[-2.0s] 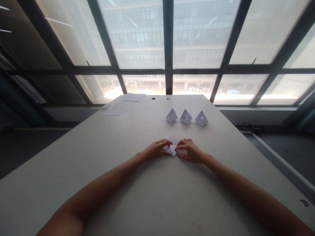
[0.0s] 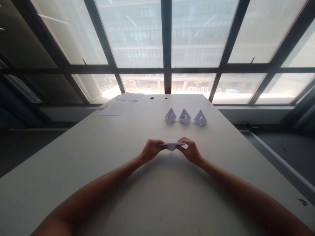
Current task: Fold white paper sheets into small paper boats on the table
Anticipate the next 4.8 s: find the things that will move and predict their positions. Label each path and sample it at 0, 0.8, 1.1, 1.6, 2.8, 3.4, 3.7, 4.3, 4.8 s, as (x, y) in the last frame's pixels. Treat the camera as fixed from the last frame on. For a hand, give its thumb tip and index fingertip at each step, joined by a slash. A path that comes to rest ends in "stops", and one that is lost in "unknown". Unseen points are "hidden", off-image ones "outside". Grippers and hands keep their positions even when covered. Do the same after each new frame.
folded white paper boat: (172, 146) (174, 149) (175, 147) (173, 145) (173, 150) (172, 135) (171, 130) (174, 146) (197, 136)
left hand: (169, 148)/(168, 147) (174, 149)/(178, 145) (175, 148)/(175, 139) (172, 143)/(173, 136) (172, 142)/(172, 147) (156, 130)/(156, 131) (164, 135)/(167, 135) (175, 145)/(173, 149) (196, 135)/(194, 141)
right hand: (176, 146)/(177, 147) (174, 145)/(174, 142) (174, 145)/(175, 133) (179, 145)/(174, 136) (175, 143)/(176, 147) (183, 136)/(184, 138) (177, 144)/(179, 146) (179, 145)/(182, 149) (203, 139)/(207, 141)

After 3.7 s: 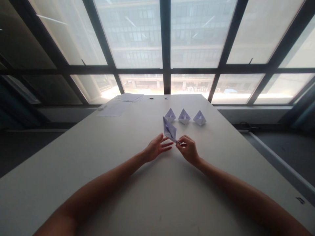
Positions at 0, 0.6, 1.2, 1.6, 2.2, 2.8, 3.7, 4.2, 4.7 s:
folded white paper boat: (170, 130) (173, 146) (196, 136) (215, 118) stops
left hand: (163, 135)/(166, 135) (174, 144)/(172, 149) (195, 135)/(193, 141) (189, 139)/(190, 140) (176, 139)/(179, 136) (176, 147)/(174, 138) (216, 169)/(221, 162) stops
right hand: (176, 143)/(178, 146) (178, 145)/(181, 149) (202, 138)/(206, 141) (218, 116)/(222, 119) (223, 113)/(225, 116) (181, 146)/(180, 138) unknown

